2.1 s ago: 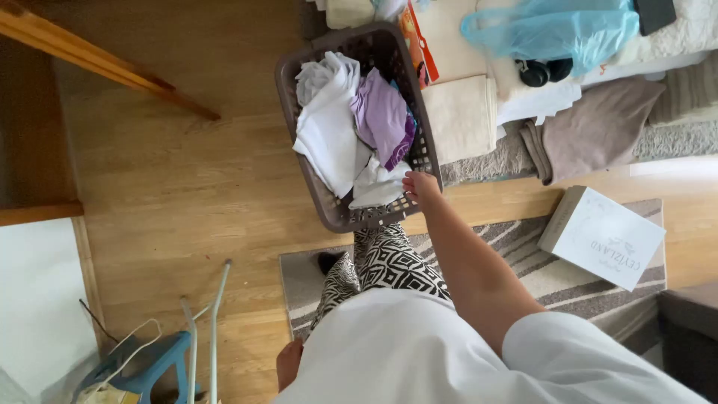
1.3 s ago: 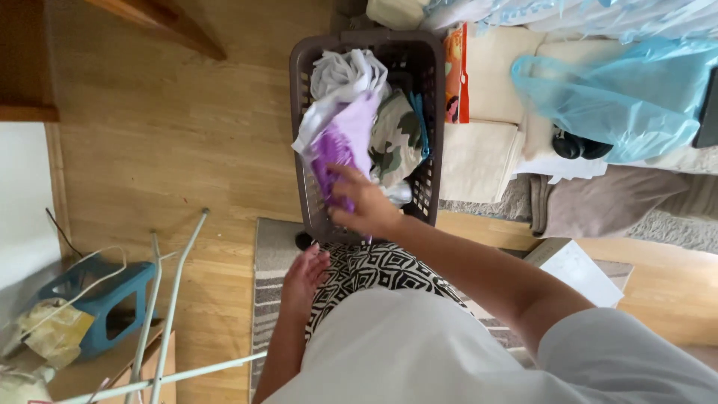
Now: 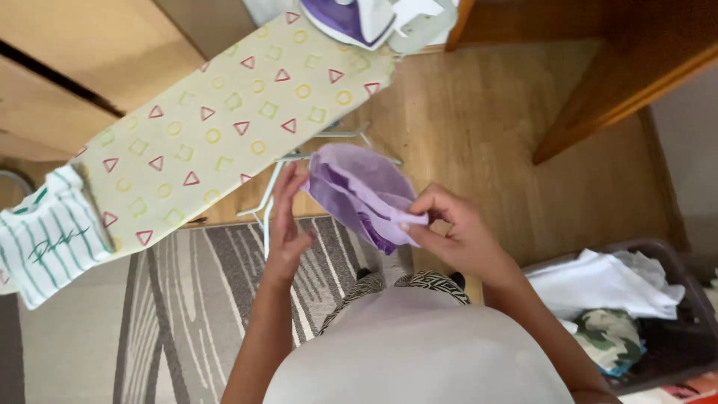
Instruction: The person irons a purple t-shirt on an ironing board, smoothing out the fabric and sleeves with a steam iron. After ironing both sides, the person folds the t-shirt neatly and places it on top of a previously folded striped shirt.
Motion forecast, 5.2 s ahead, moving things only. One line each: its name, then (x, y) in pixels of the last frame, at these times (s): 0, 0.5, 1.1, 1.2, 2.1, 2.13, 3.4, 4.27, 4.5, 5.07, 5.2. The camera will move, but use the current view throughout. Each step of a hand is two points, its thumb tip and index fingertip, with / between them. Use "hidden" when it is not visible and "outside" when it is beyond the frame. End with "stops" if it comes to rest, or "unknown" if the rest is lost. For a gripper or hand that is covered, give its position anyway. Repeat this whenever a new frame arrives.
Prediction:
lilac t-shirt with fruit print: (361, 196) (297, 241) (262, 102) (262, 110) (210, 69) (219, 79) outside (240, 123) (245, 125) (240, 121) (239, 118)
left hand: (315, 234)/(305, 170) (320, 245)/(319, 226) (171, 160)/(163, 147) (166, 169)/(157, 152) (149, 103)/(114, 86) (169, 124)/(134, 109) outside (183, 203)/(183, 210) (164, 179)/(170, 192) (134, 125)/(138, 127) (135, 122)/(137, 124)
right hand: (406, 230)/(406, 215) (297, 220)/(291, 222) (349, 78)/(348, 40) (365, 61)/(356, 56) (253, 42)/(247, 21) (270, 60)/(266, 42) outside (337, 104)/(349, 106) (326, 84)/(339, 88) (280, 28)/(286, 31) (275, 29)/(286, 37)

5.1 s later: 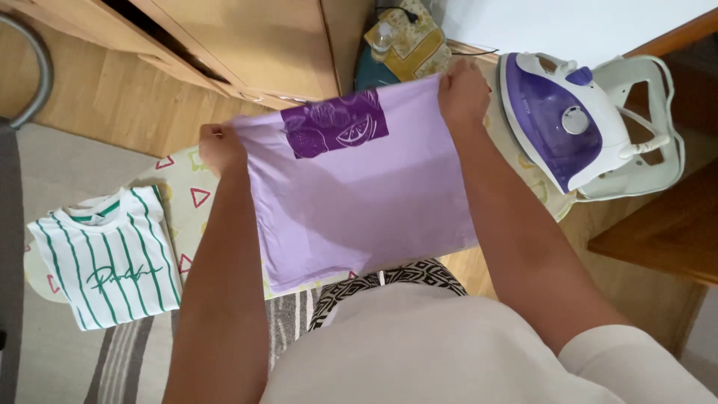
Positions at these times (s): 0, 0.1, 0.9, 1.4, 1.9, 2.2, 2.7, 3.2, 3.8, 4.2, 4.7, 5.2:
lilac t-shirt with fruit print: (353, 174) (354, 172) (354, 172) (341, 159) (327, 195) (337, 171) (340, 199) (338, 170) (338, 174) (344, 181) stops
purple and white steam iron: (564, 121) (564, 121) (525, 115) (349, 210) (290, 143) (304, 209) (309, 181) (312, 227) (320, 242) (352, 190) (424, 215) (406, 147)
left hand: (224, 128)/(228, 132) (228, 129)/(230, 132) (258, 228)/(262, 240) (264, 231)/(265, 238) (261, 234)/(261, 237) (263, 238)/(261, 240) (270, 280)/(257, 280) (269, 288)/(260, 283) (257, 284)/(251, 280) (278, 220)/(279, 205) (324, 205)/(303, 179) (326, 205)/(300, 177)
right hand: (447, 75)/(452, 82) (440, 73)/(447, 85) (503, 106)/(501, 78) (322, 237)/(309, 212) (246, 144)/(269, 122) (264, 231)/(260, 199) (270, 193)/(274, 154) (277, 258)/(275, 228) (282, 278)/(276, 246) (315, 205)/(315, 177) (405, 259)/(386, 221) (377, 153)/(385, 123)

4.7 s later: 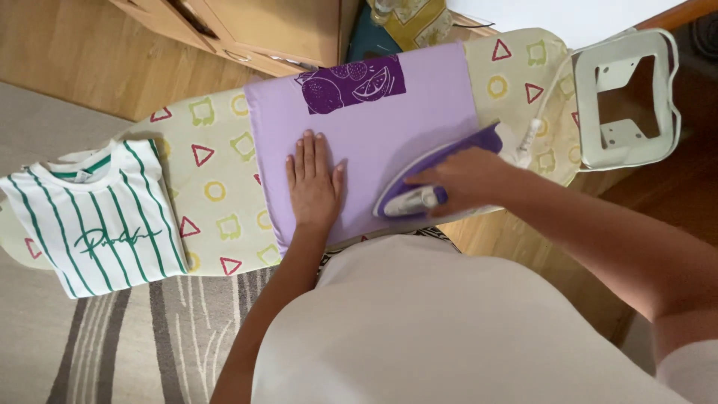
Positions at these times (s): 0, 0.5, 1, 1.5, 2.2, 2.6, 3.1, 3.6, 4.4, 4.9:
lilac t-shirt with fruit print: (365, 135) (365, 135) (365, 135) (365, 135) (365, 135) (365, 135) (375, 147) (377, 162) (364, 148) (364, 148)
purple and white steam iron: (443, 177) (428, 107) (434, 189) (400, 102) (440, 179) (562, 118) (569, 125) stops
left hand: (342, 165)/(320, 137) (344, 165)/(317, 135) (311, 177)/(280, 152) (283, 185)/(253, 164) (274, 175)/(261, 183) (279, 183)/(264, 186) (283, 209)/(277, 204) (277, 260)/(273, 259) (336, 297)/(332, 296) (391, 264)/(398, 258)
right hand: (430, 217)/(410, 180) (405, 109)/(410, 79) (416, 222)/(405, 188) (366, 97)/(382, 65) (419, 164)/(442, 142) (543, 102)/(602, 56) (487, 163)/(498, 164) (509, 206)/(516, 204) (528, 227)/(528, 225) (577, 103)/(602, 84)

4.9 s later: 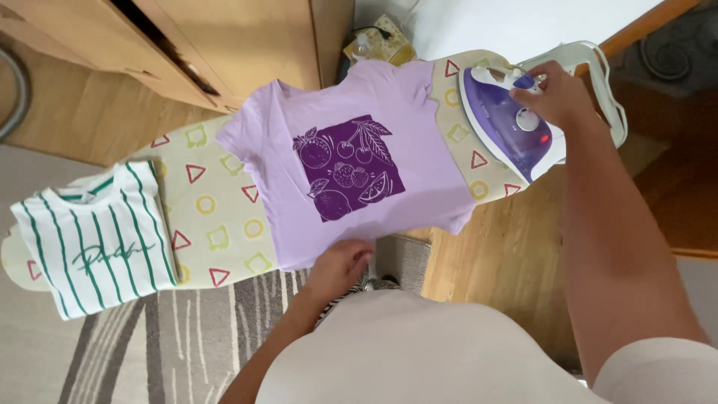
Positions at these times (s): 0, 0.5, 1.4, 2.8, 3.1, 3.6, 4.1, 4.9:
lilac t-shirt with fruit print: (346, 163) (346, 163) (346, 163) (344, 149) (345, 159) (340, 149) (331, 169) (334, 164)
purple and white steam iron: (516, 119) (467, 207) (442, 197) (352, 201) (321, 166) (334, 214) (310, 161) (303, 194)
left hand: (367, 256)/(374, 252) (377, 218)/(385, 198) (375, 225)/(384, 201) (246, 163)/(235, 164) (240, 161)/(233, 158) (240, 162)/(232, 159) (282, 284)/(291, 262) (294, 272)/(294, 272)
right hand: (513, 92)/(533, 77) (458, 180)/(480, 165) (433, 175)/(452, 164) (343, 217)/(329, 194) (301, 177)/(295, 148) (318, 238)/(302, 213) (286, 170)/(281, 142) (277, 213)/(269, 191)

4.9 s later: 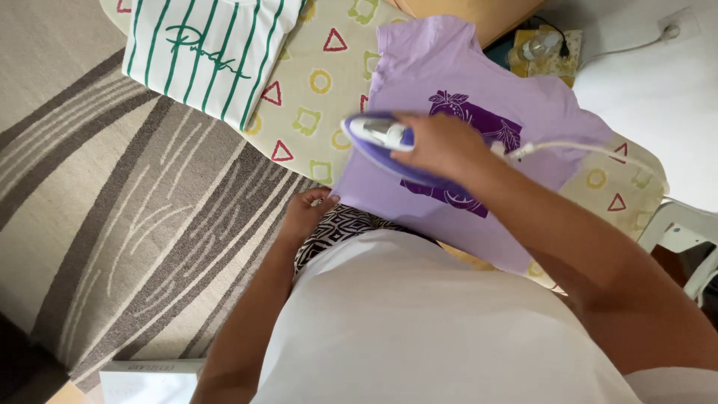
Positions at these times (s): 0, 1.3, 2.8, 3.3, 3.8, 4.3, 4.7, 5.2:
lilac t-shirt with fruit print: (460, 146) (471, 154) (438, 194) (454, 180) (454, 180) (457, 177) (464, 171) (468, 165)
purple and white steam iron: (413, 149) (595, 250) (653, 267) (653, 267) (648, 265) (621, 264) (460, 209) (428, 155)
left hand: (339, 199)/(338, 198) (338, 194)/(338, 204) (305, 240)/(306, 238) (315, 259)/(318, 243) (340, 177)/(335, 163) (431, 103)/(422, 84) (434, 88)/(429, 83) (422, 82)/(409, 81)
right hand: (389, 152)/(393, 122) (600, 237)/(623, 227) (481, 320)/(483, 324) (527, 332)/(538, 325) (686, 263)/(698, 261) (631, 256)/(653, 224) (446, 207)/(461, 177) (434, 129)/(459, 119)

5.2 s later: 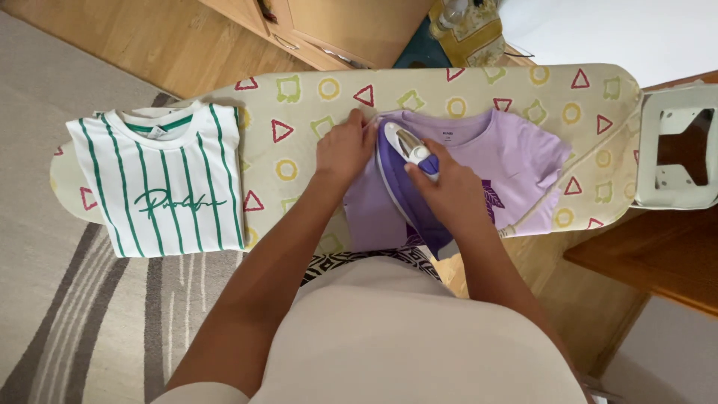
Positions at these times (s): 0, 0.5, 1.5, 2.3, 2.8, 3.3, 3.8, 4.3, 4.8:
lilac t-shirt with fruit print: (454, 174) (442, 169) (438, 179) (439, 183) (471, 182) (466, 177) (465, 175) (452, 172) (446, 175)
purple and white steam iron: (415, 185) (402, 187) (411, 187) (537, 219) (475, 241) (534, 238) (523, 203) (521, 175) (527, 198)
left hand: (376, 128)/(363, 130) (325, 162)/(324, 165) (305, 158)/(307, 161) (307, 161)/(308, 164) (374, 117)/(375, 113) (519, 130)/(505, 114) (519, 127)/(516, 121) (474, 113)/(468, 110) (476, 113)/(466, 111)
right hand: (409, 165)/(425, 143) (392, 183)/(398, 155) (394, 166)/(413, 148) (537, 198)/(570, 187) (460, 243)/(476, 218) (547, 220)/(557, 208) (541, 185)/(551, 162) (537, 148)/(546, 130) (538, 176)/(536, 153)

